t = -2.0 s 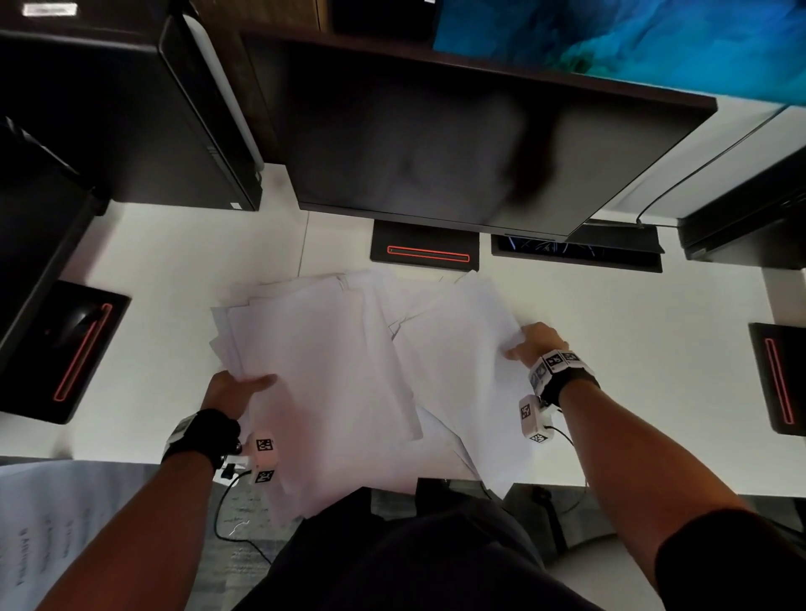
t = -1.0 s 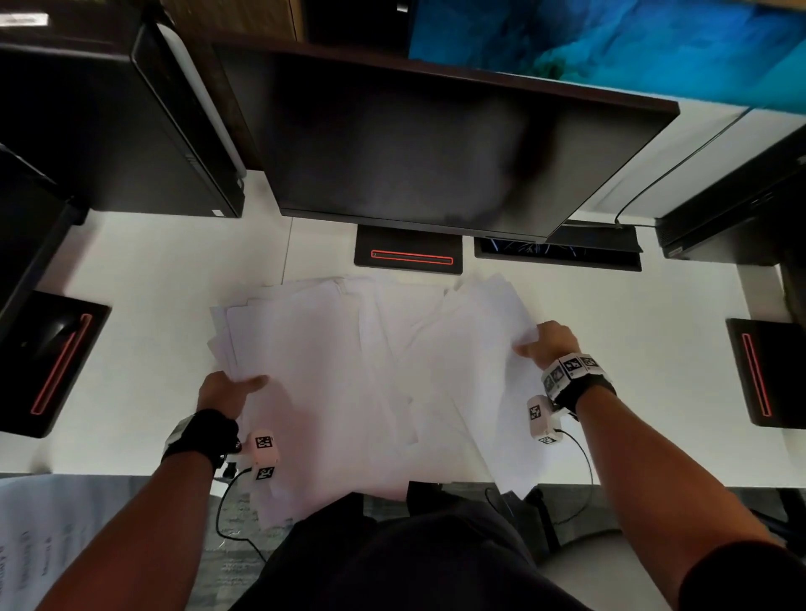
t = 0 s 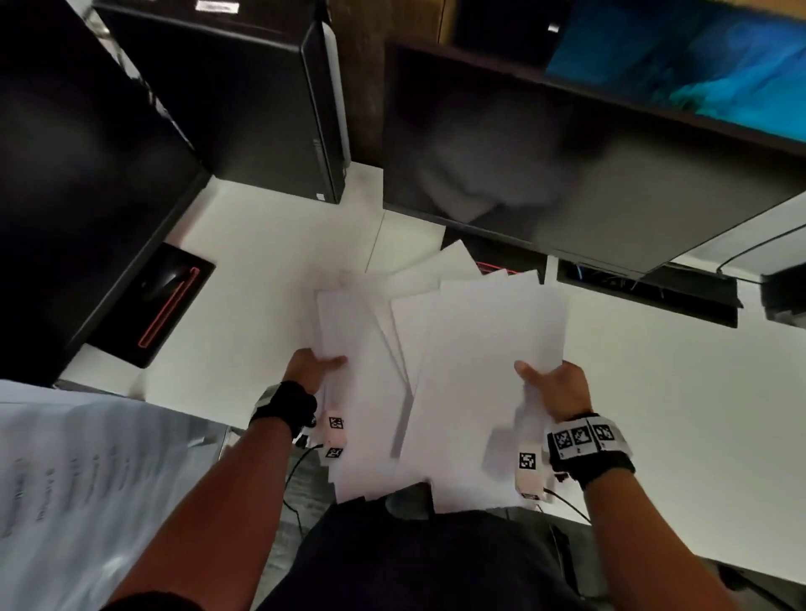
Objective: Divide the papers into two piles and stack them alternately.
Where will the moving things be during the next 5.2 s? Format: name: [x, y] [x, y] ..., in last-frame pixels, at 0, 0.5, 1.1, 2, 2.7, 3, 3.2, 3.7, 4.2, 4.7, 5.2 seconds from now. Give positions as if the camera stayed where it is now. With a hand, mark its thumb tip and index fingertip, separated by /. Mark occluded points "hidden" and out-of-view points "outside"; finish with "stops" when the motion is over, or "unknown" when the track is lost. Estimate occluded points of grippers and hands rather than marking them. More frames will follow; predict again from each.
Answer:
stack of white papers: [428, 378] [411, 376] [405, 376] [411, 378] [412, 377] [411, 377] [414, 375] [424, 374] [411, 375] [415, 376] [420, 374]
left hand: [347, 361]/[336, 362] [348, 350]/[336, 362] [353, 364]/[339, 360] [356, 362]/[340, 362] [354, 360]/[337, 362] [352, 361]/[334, 363] [350, 359]/[331, 363] [348, 359]/[341, 366] [346, 358]/[340, 362] [323, 363]/[325, 366] [325, 368]/[335, 370]
right hand: [514, 364]/[526, 376] [463, 367]/[497, 355] [424, 356]/[445, 321] [497, 364]/[524, 366] [502, 381]/[516, 392] [513, 383]/[528, 378] [533, 373]/[540, 382] [653, 330]/[671, 342] outside/[791, 315] [493, 355]/[502, 364] [538, 359]/[531, 356]

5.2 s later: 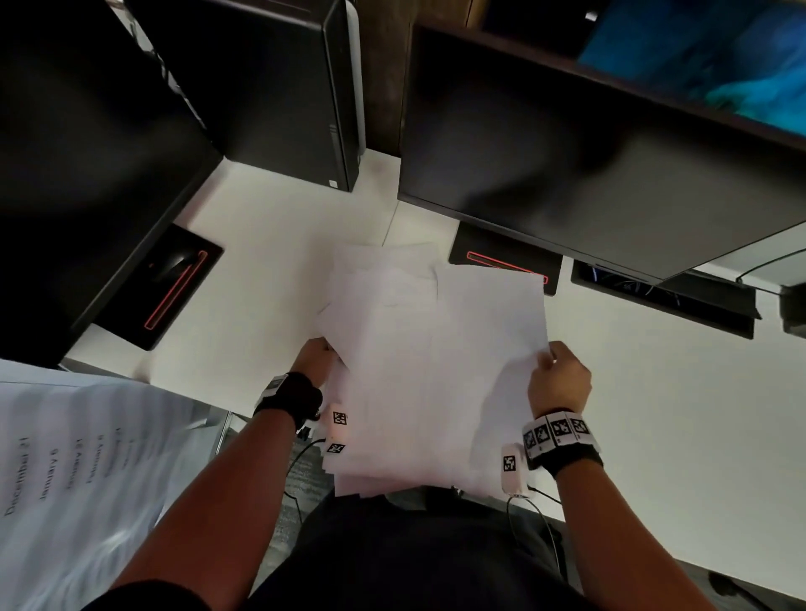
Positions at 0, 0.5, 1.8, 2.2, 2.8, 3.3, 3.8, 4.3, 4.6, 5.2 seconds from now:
left hand: [332, 359]/[342, 362] [335, 353]/[339, 363] [356, 360]/[345, 351] [359, 360]/[345, 355] [354, 358]/[335, 364] [355, 354]/[332, 361] [356, 334]/[347, 359] [365, 353]/[342, 360] [368, 354]/[355, 353] [370, 354]/[361, 349]
right hand: [549, 363]/[543, 359] [567, 293]/[552, 284] [515, 335]/[526, 328] [548, 271]/[545, 279] [426, 319]/[424, 309] [433, 346]/[437, 320] [451, 331]/[450, 309] [456, 343]/[467, 342] [456, 357]/[498, 343] [486, 352]/[499, 336]

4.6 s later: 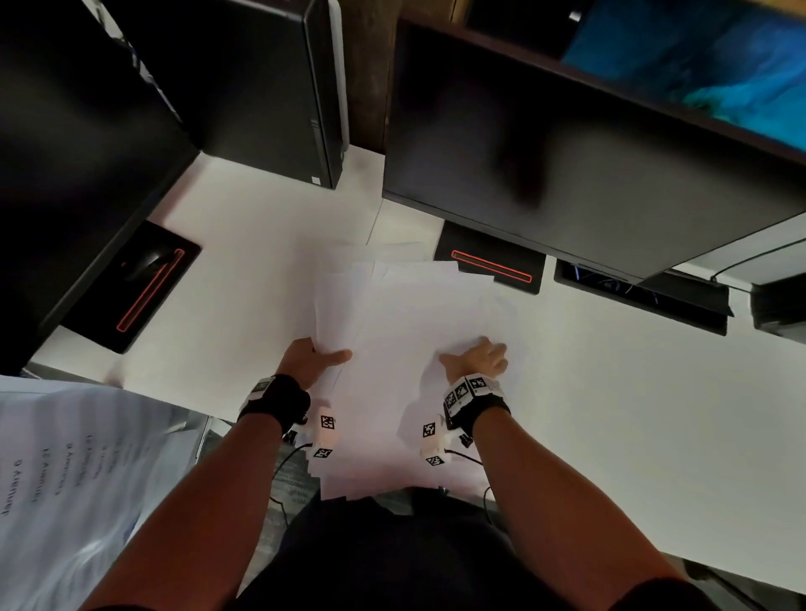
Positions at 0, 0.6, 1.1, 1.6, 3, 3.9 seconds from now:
stack of white papers: [403, 375] [398, 372] [404, 374] [408, 378] [409, 367] [422, 368]
left hand: [352, 355]/[339, 353] [355, 355]/[345, 350] [363, 358]/[354, 348] [355, 354]/[346, 352] [369, 358]/[363, 343] [366, 363]/[362, 347]
right hand: [441, 357]/[483, 342] [471, 351]/[483, 335] [497, 362]/[507, 357] [522, 376]/[531, 365] [483, 336]/[511, 349] [498, 369]/[513, 356]

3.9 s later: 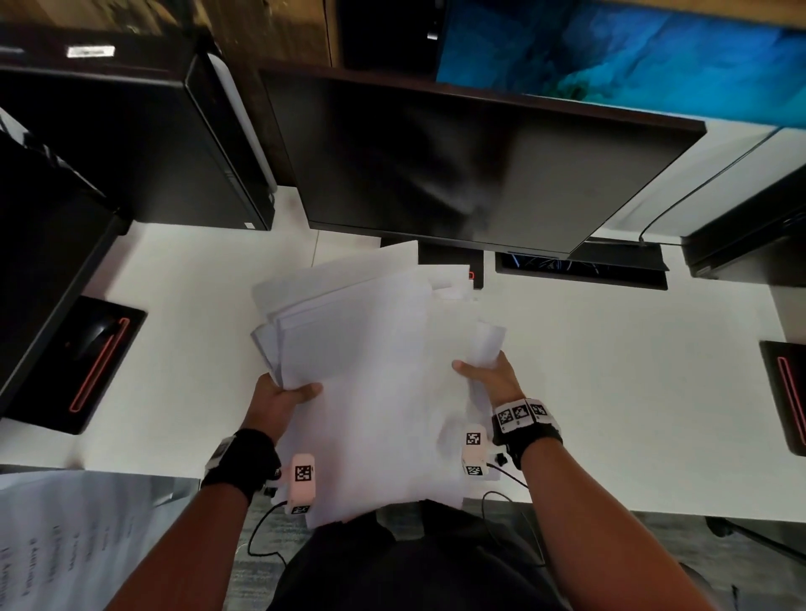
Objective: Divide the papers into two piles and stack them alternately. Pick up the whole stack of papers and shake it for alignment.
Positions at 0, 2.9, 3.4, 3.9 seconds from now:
stack of white papers: [378, 382] hidden hidden [403, 274]

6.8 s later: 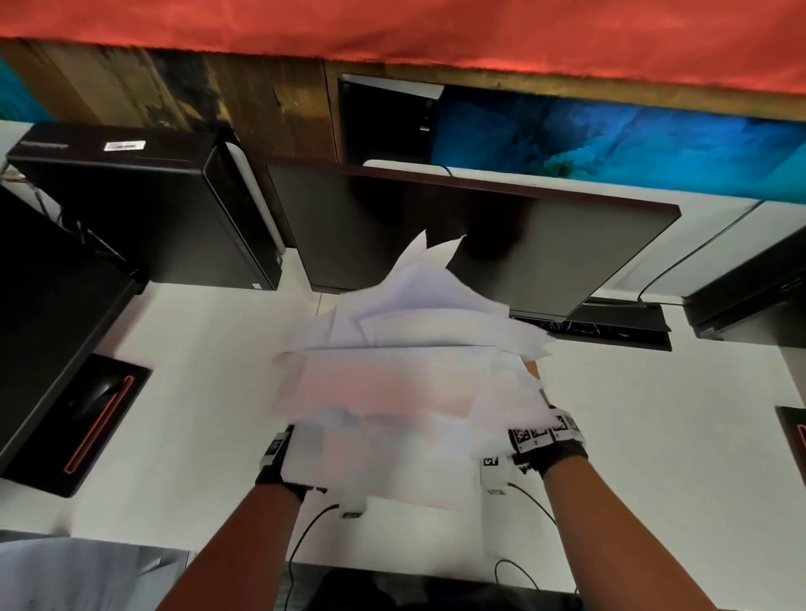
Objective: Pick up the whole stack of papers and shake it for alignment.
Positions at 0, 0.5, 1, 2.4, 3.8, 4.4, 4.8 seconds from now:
stack of white papers: hidden [417, 323] [430, 359] [425, 346] [424, 384] [423, 371] [422, 362]

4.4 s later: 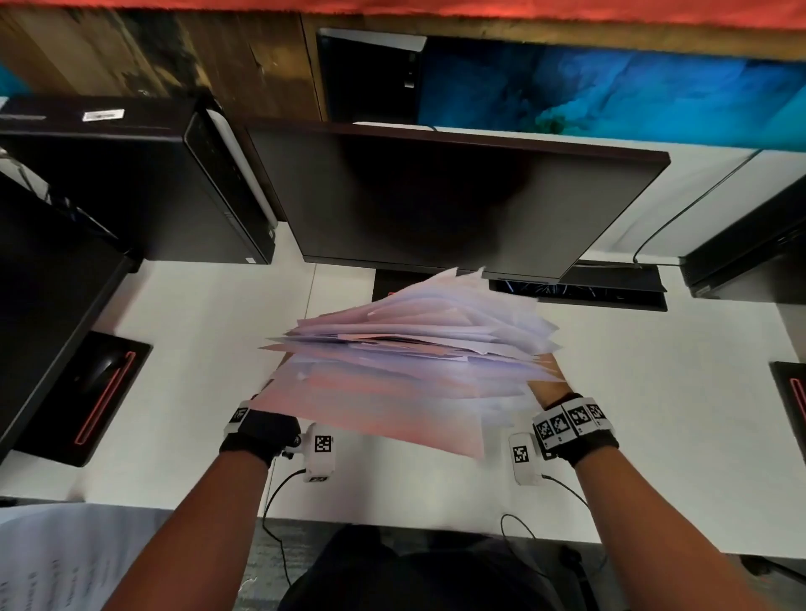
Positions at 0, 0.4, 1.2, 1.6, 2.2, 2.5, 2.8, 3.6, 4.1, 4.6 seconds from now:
stack of white papers: [415, 333] [414, 324] [416, 334] [419, 333] [426, 335] [427, 338] [431, 340] [404, 357] [390, 360] [373, 355]

